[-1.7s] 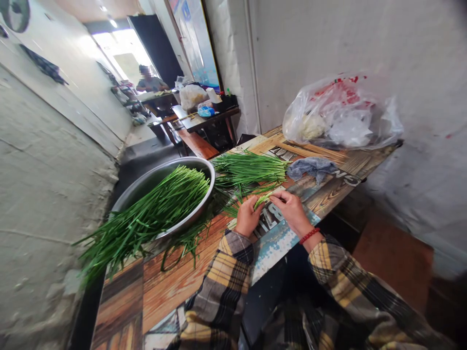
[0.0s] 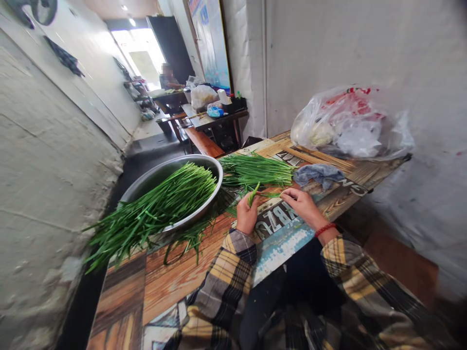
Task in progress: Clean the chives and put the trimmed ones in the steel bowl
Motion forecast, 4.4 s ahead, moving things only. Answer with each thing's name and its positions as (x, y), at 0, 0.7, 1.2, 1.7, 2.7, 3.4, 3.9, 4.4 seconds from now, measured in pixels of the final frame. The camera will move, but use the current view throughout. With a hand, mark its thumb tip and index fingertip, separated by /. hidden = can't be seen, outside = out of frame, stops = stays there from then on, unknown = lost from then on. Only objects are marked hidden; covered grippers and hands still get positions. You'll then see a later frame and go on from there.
left hand: (258, 196)/(261, 194) (260, 198)/(261, 205) (259, 197)/(261, 201) (267, 201)/(270, 198) (267, 202)/(271, 200) (260, 198)/(262, 204) (256, 195)/(260, 205) (258, 197)/(262, 194)
right hand: (282, 195)/(280, 198) (289, 191)/(285, 190) (284, 197)/(282, 198) (281, 196)/(277, 192) (274, 196)/(273, 199) (278, 207)/(271, 199) (288, 185)/(285, 183) (278, 201)/(276, 200)

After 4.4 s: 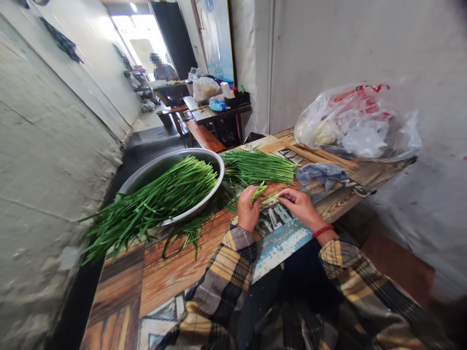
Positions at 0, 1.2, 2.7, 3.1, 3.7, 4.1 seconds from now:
left hand: (259, 193)/(263, 190) (263, 199)/(266, 201) (262, 197)/(262, 201) (259, 194)/(261, 198) (257, 193)/(258, 199) (259, 194)/(263, 193)
right hand: (279, 198)/(278, 198) (276, 196)/(275, 199) (294, 193)/(288, 189) (293, 182)/(284, 176) (289, 184)/(289, 184) (284, 198)/(281, 197)

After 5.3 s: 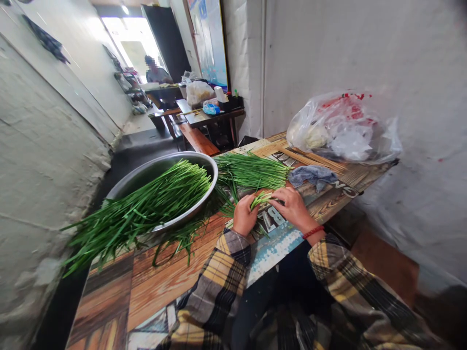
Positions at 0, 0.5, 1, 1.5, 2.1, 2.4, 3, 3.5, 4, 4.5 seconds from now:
small bunch of green chives: (256, 201) (256, 201) (255, 200) (258, 202) (248, 198) (247, 197) (247, 199) (251, 200) stops
left hand: (259, 203)/(261, 205) (259, 201)/(255, 209) (257, 201)/(256, 207) (256, 205)/(260, 205) (250, 200)/(253, 196) (249, 200)/(254, 198) (249, 199)/(254, 198) (253, 202)/(256, 204) (253, 203)/(253, 208) (253, 202)/(252, 209)
right hand: (270, 201)/(268, 199) (268, 195)/(266, 195) (281, 190)/(278, 193) (272, 200)/(266, 197) (284, 190)/(281, 188) (283, 189)/(282, 189) (278, 197)/(276, 197) (280, 193)/(278, 198) (266, 198)/(267, 190) (275, 198)/(272, 183)

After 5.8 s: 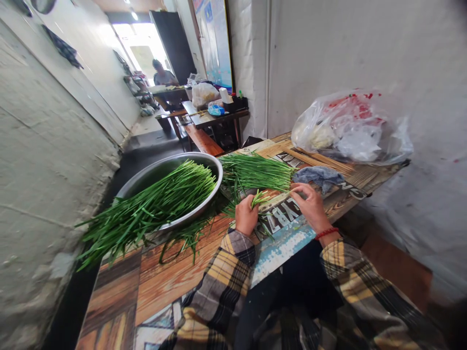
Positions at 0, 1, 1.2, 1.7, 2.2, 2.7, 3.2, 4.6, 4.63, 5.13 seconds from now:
small bunch of green chives: (256, 200) (260, 203) (262, 203) (257, 202) (257, 201) (257, 201) (254, 199) (238, 193) (237, 193) (251, 197)
left hand: (256, 203)/(255, 208) (258, 206)/(262, 206) (258, 207)/(262, 208) (257, 204)/(257, 208) (256, 204)/(257, 207) (256, 205)/(258, 207) (255, 202)/(257, 204) (241, 191)/(243, 198) (242, 191)/(243, 198) (253, 199)/(255, 202)
right hand: (291, 193)/(291, 195) (270, 203)/(266, 202) (272, 198)/(269, 197) (297, 188)/(292, 187) (287, 193)/(286, 197) (283, 194)/(282, 196) (292, 190)/(286, 191) (246, 228)/(232, 222) (248, 224)/(235, 220) (288, 207)/(283, 202)

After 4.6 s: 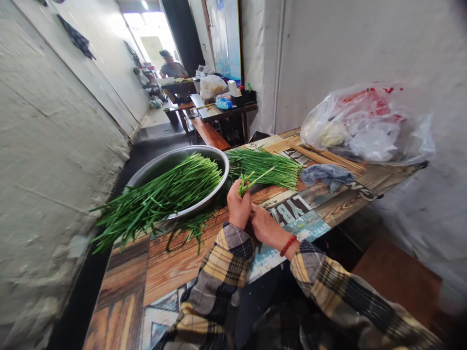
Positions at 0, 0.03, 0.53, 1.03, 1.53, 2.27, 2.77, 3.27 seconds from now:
small bunch of green chives: (244, 187) (244, 186) (256, 191) (262, 195) (263, 195) (266, 198) (272, 202) (271, 208)
left hand: (247, 185)/(248, 192) (248, 185)/(249, 192) (258, 194)/(261, 196) (263, 199)/(266, 199) (266, 198)/(267, 202) (270, 201)/(272, 199) (267, 207)/(272, 204) (270, 207)/(272, 206)
right hand: (251, 222)/(237, 215) (253, 218)/(239, 213) (294, 204)/(289, 198) (290, 188)/(287, 186) (293, 186)/(287, 189) (299, 184)/(286, 180) (292, 191)/(280, 173) (280, 195)/(273, 174)

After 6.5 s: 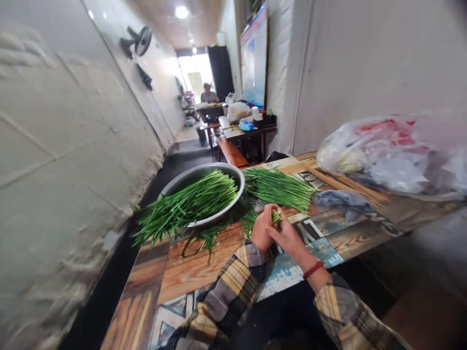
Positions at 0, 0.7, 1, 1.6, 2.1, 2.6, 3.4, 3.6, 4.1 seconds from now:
small bunch of green chives: (273, 218) (286, 202) (300, 191) (317, 176) (306, 181) (305, 183) (304, 188) (300, 194) (301, 194)
left hand: (276, 220)/(278, 207) (291, 204)/(292, 180) (278, 202)/(278, 178) (257, 204)/(258, 193) (291, 218)/(293, 221) (261, 216)/(267, 229) (256, 204)/(288, 218) (244, 217)/(279, 234) (257, 240)/(258, 248)
right hand: (269, 228)/(273, 204) (294, 192)/(281, 191) (327, 167)/(314, 171) (369, 146)/(363, 151) (350, 147)/(346, 154) (359, 139)/(355, 149) (347, 137)/(349, 146) (344, 141)/(346, 148) (343, 145)/(345, 152)

